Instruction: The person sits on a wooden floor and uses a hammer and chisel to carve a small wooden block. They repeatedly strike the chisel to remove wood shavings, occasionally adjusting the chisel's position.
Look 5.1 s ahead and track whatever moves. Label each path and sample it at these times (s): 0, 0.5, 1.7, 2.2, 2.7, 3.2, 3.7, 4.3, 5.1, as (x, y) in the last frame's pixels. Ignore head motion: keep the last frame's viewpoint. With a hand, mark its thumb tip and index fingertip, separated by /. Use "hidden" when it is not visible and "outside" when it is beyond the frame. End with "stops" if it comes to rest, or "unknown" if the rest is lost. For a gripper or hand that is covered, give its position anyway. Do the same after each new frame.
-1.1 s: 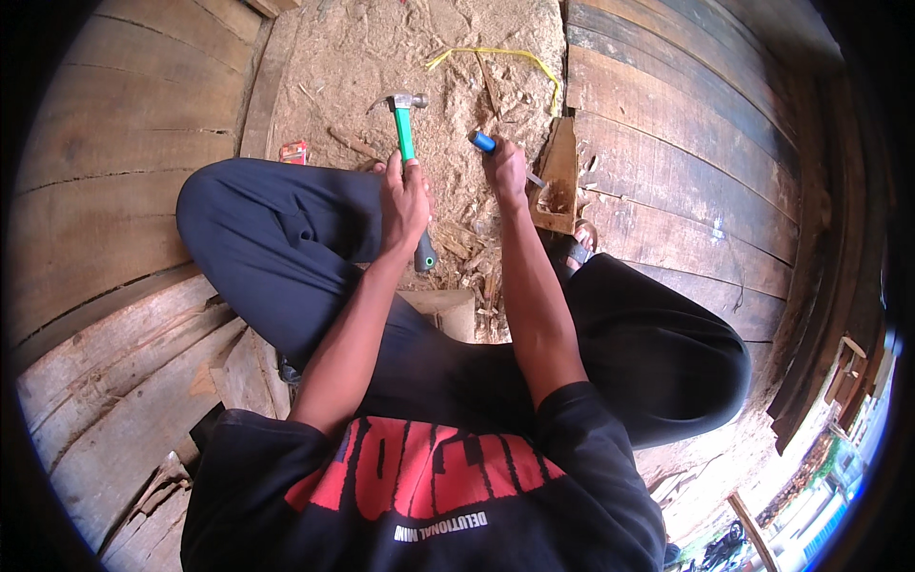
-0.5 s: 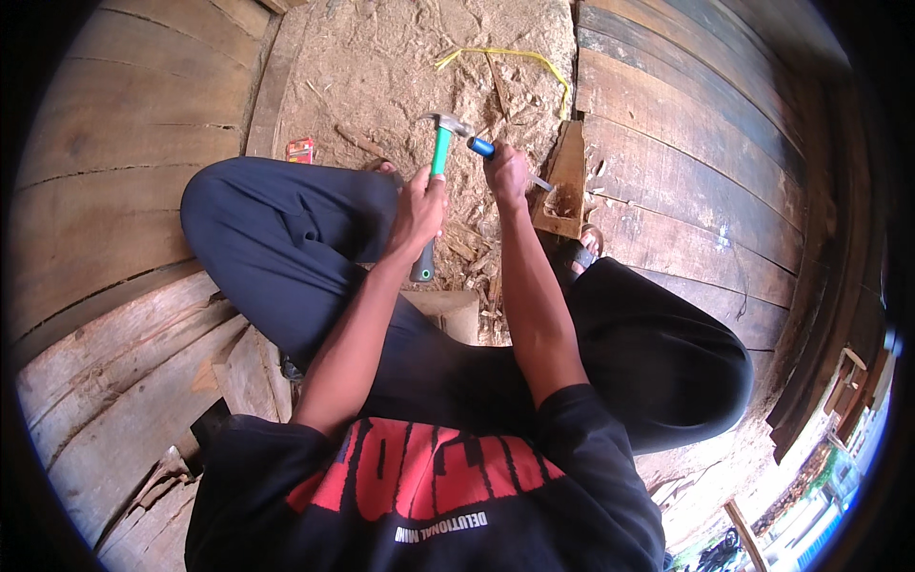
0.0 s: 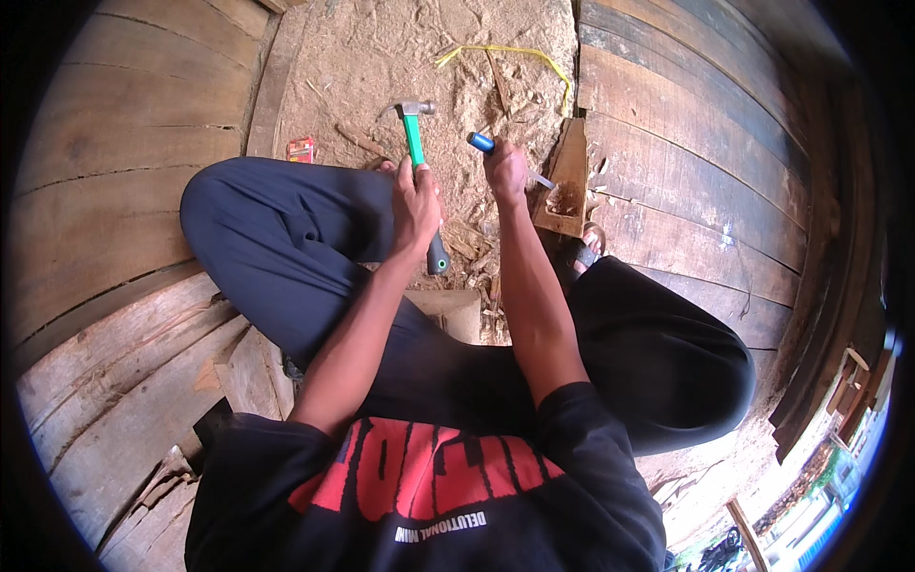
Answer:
green-handled claw hammer: (422, 179) (431, 188) (437, 191) (432, 183) (424, 176) (433, 186) (448, 186) (440, 184) (441, 195)
left hand: (431, 168)/(434, 170) (439, 173)/(439, 178) (445, 174)/(446, 180) (439, 170)/(442, 169) (432, 163)/(435, 165) (442, 173)/(441, 170) (453, 177)/(454, 176) (446, 177)/(436, 164) (451, 179)/(448, 181)

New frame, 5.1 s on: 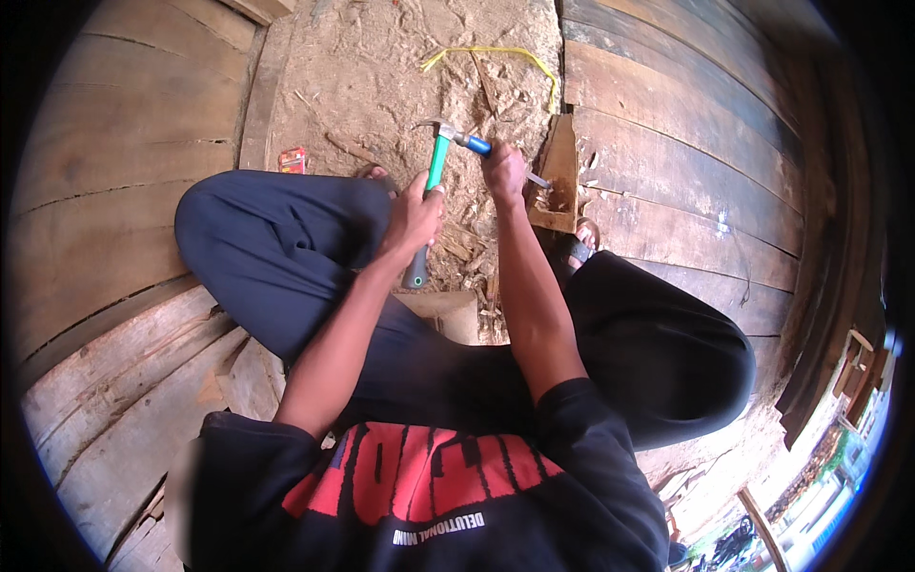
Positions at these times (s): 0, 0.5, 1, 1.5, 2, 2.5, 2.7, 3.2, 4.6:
green-handled claw hammer: (430, 197) (416, 188) (427, 200) (422, 194) (427, 196) (429, 196) (431, 196) (421, 217) (428, 220)
left hand: (439, 181)/(436, 184) (430, 178)/(430, 179) (435, 188)/(434, 190) (438, 182)/(435, 185) (442, 181)/(439, 183) (442, 182)/(441, 186) (443, 183)/(442, 188) (432, 208)/(434, 202) (435, 209)/(433, 209)
right hand: (487, 150)/(488, 150) (483, 150)/(486, 151) (483, 155)/(485, 160) (482, 168)/(484, 170) (488, 171)/(488, 164) (494, 169)/(493, 164) (493, 166)/(492, 162) (491, 168)/(491, 163) (484, 161)/(484, 162)

